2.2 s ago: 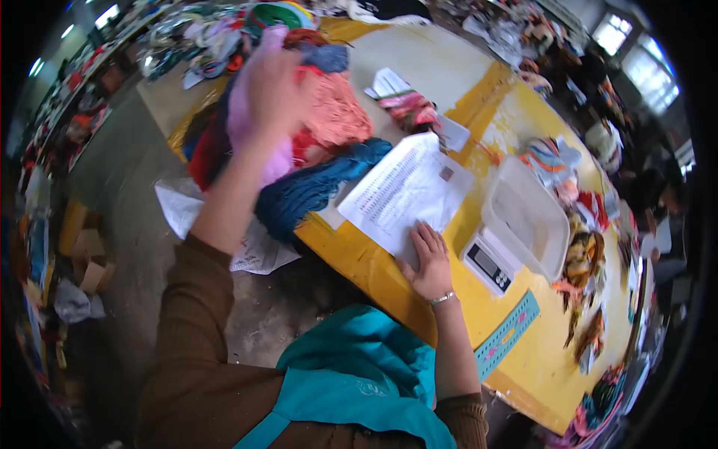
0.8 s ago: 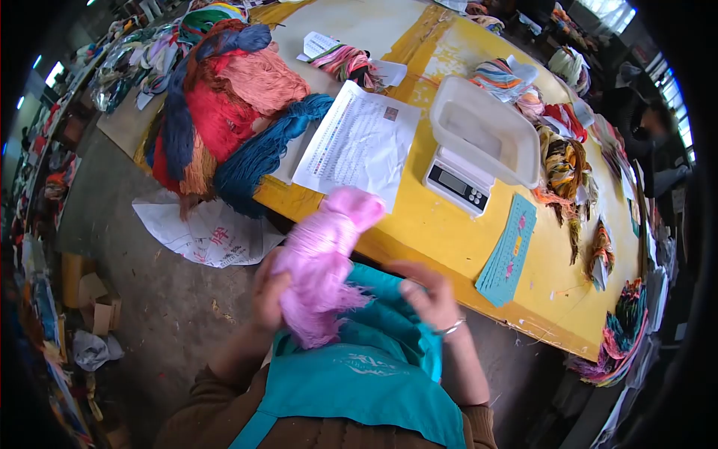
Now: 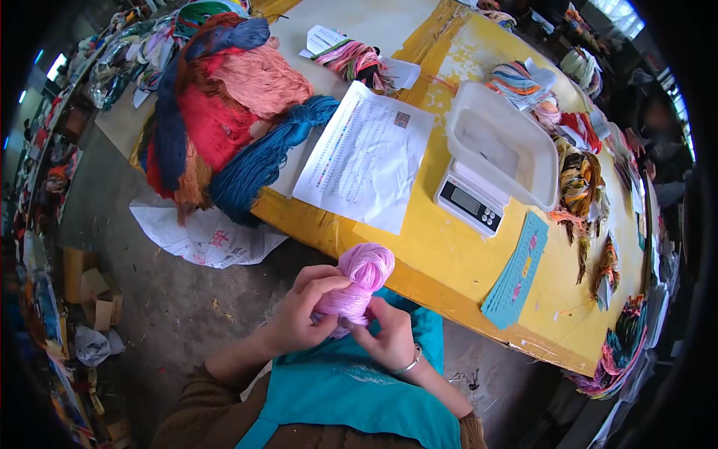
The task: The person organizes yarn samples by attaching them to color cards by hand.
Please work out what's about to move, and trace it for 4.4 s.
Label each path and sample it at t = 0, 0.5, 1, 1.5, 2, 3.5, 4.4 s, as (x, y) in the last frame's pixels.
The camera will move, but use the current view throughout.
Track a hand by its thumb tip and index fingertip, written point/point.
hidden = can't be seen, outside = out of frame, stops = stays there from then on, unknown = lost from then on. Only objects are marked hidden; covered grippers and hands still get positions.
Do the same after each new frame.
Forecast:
pink yarn skein: (353, 286) (356, 286) (361, 292) (344, 289) (339, 323) (333, 393) (334, 402)
left hand: (336, 310)/(348, 280) (343, 330)/(351, 315) (344, 329)/(342, 328) (336, 297)/(322, 279) (334, 330)/(345, 302) (260, 435)/(270, 419) outside/(405, 382)
right hand: (350, 324)/(358, 305) (367, 322)/(367, 300) (380, 320)/(381, 307) (354, 332)/(373, 297) (377, 325)/(360, 302) (374, 404)/(366, 393) (349, 432)/(329, 397)

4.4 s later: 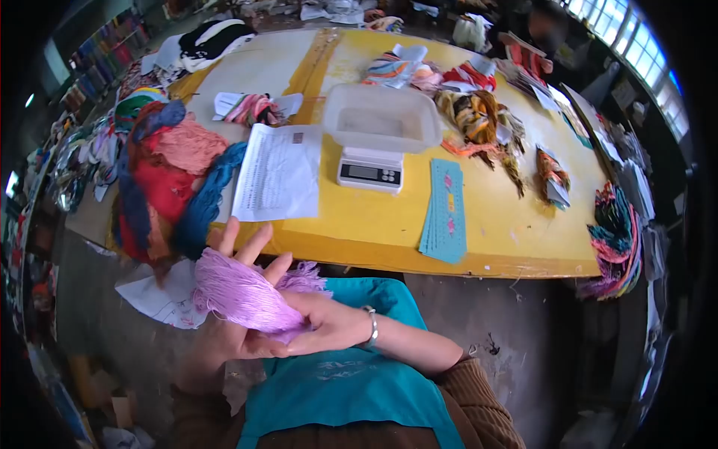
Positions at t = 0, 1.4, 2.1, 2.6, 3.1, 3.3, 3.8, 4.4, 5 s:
pink yarn skein: (249, 295) (357, 249) (351, 239) (352, 262) (348, 265) (346, 260) (337, 240) (332, 243) (333, 245)
stack of teal punched color cards: (445, 211) (432, 226) (432, 223) (417, 220) (416, 221) (421, 221) (402, 206) (397, 212) (402, 217)
left hand: (296, 352)/(288, 258) (403, 215)/(402, 209) (397, 213)/(398, 214) (418, 249)/(423, 255) (419, 243)/(422, 256) (413, 239)/(410, 259) (385, 218)/(387, 232) (374, 218)/(377, 231) (375, 219)/(374, 216)
right hand: (284, 343)/(262, 316) (437, 221)/(448, 206) (454, 209)/(455, 205) (429, 255)/(438, 236) (433, 253)/(440, 238) (441, 239)/(450, 224) (418, 227)/(416, 227) (416, 232)/(414, 233) (431, 232)/(428, 237)

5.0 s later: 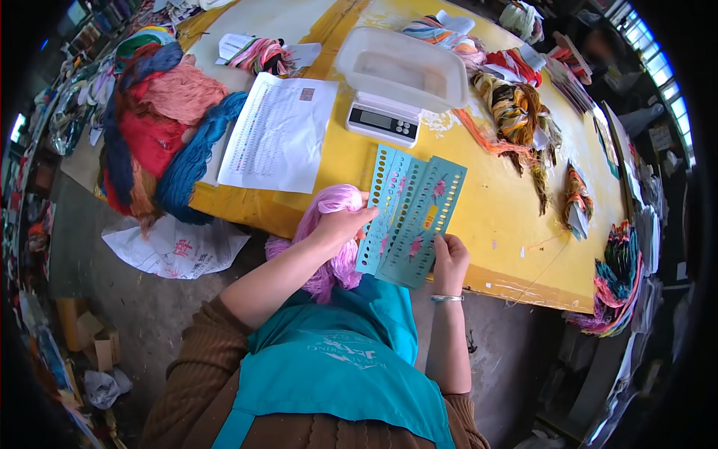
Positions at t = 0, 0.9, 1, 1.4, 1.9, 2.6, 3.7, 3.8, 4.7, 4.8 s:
pink yarn skein: (325, 230) (172, 295) (165, 297) (168, 280) (251, 259) (286, 247) (277, 241) stops
left hand: (379, 211)/(379, 204) (41, 303)/(45, 305) (28, 300)/(31, 302) (103, 250)/(123, 250) (239, 226)/(288, 207) (309, 236)/(334, 222) (322, 241)/(326, 216) (322, 240)/(327, 216) (316, 239)/(330, 214) (317, 242)/(333, 218)
right hand: (440, 237)/(434, 241) (442, 243)/(444, 249) (446, 244)/(447, 250) (466, 246)/(464, 255) (437, 246)/(437, 245) (349, 246)/(342, 248) (344, 247)/(341, 248) (345, 247)/(342, 248) (358, 243)/(352, 245) (350, 248)/(348, 250)

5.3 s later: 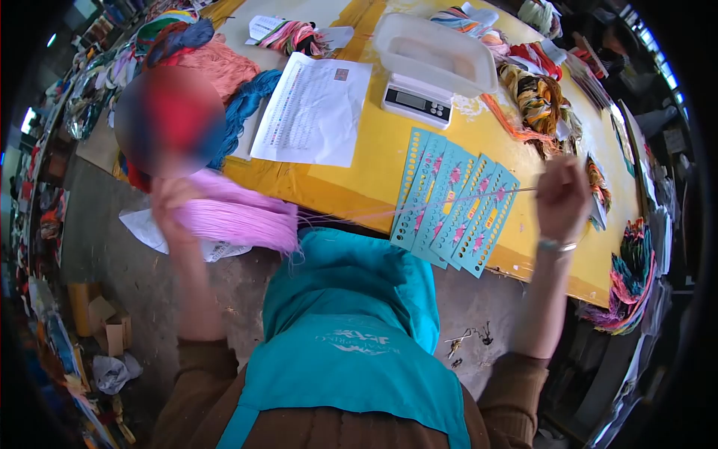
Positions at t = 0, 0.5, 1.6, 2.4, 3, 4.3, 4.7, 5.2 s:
pink yarn skein: (233, 216) (223, 219) (365, 168) (365, 173) (367, 167) (336, 155) (345, 164) (347, 164)
stack of teal punched color cards: (452, 202) (452, 202) (442, 204) (441, 201) (447, 197) (476, 187) stops
pink yarn strand: (432, 203) hidden (490, 191) (493, 188) (496, 187) (315, 104) stops
left hand: (158, 172)/(156, 181) (160, 191)/(177, 136) (409, 122)/(409, 127) (408, 133)/(408, 135) (419, 128)/(414, 141) (376, 118)/(406, 117) (393, 137)/(414, 137) (396, 146)/(409, 137)
right hand: (578, 163)/(571, 173) (609, 162)/(609, 147) (426, 132)/(427, 133) (420, 135)/(422, 135) (420, 121)/(421, 127) (392, 147)/(386, 147) (422, 152)/(420, 150) (420, 158)/(419, 161)

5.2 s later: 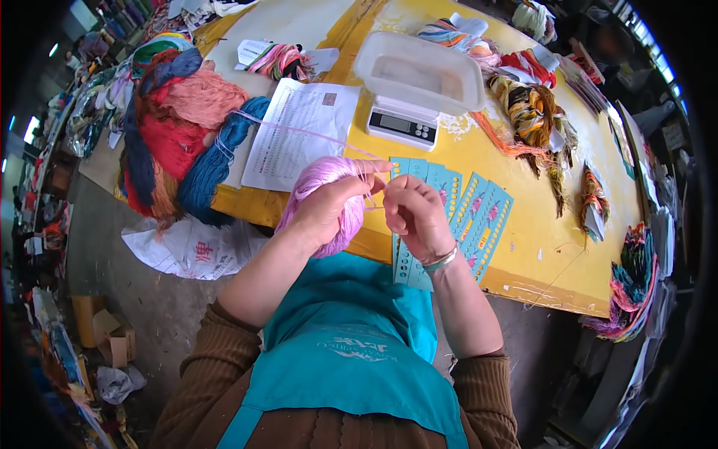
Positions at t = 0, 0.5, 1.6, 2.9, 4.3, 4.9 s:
pink yarn skein: (322, 200) (225, 209) (356, 197) (371, 197) (296, 182) (320, 183)
stack of teal punched color cards: (453, 222) (453, 222) (439, 228) stops
pink yarn strand: (375, 196) (498, 224) (501, 207) (502, 208) (365, 166) (377, 164)
left hand: (369, 181)/(384, 169) (157, 142)/(158, 148) (407, 151)/(407, 156) (426, 164)/(425, 176) (357, 144)/(356, 135) (348, 129)/(340, 127)
right hand: (394, 191)/(393, 194) (638, 223)/(636, 224) (424, 162)/(427, 164) (419, 160)/(425, 161) (423, 165)/(418, 164) (425, 164)/(418, 164)

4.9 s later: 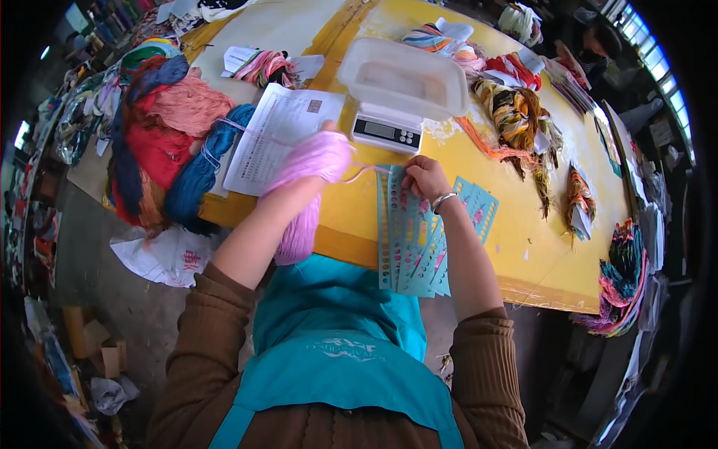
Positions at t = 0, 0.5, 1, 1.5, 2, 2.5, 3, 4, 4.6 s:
pink yarn skein: (305, 191) (271, 205) (311, 223) (312, 226) (312, 223) (252, 236) (285, 241) (365, 212) (370, 209)
pink yarn strand: (361, 172) (338, 177) stops
pink yarn strand: hidden hidden hidden (366, 208) (362, 204) (394, 225) (444, 230) (507, 236) (508, 235)
left hand: (332, 137)/(325, 134) (264, 134)/(292, 125) (344, 190)/(379, 190) (350, 195)/(379, 197) (359, 204)/(368, 194) (200, 171)/(201, 175) (236, 162)/(249, 161) (417, 168)/(415, 173) (421, 176)/(422, 175)
right hand: (409, 170)/(403, 170) (408, 171)/(407, 164) (371, 209)/(367, 212) (382, 210)/(382, 211) (377, 213)/(376, 214) (549, 187)/(542, 188) (590, 199)/(592, 182) (428, 180)/(430, 182) (428, 179)/(430, 179)

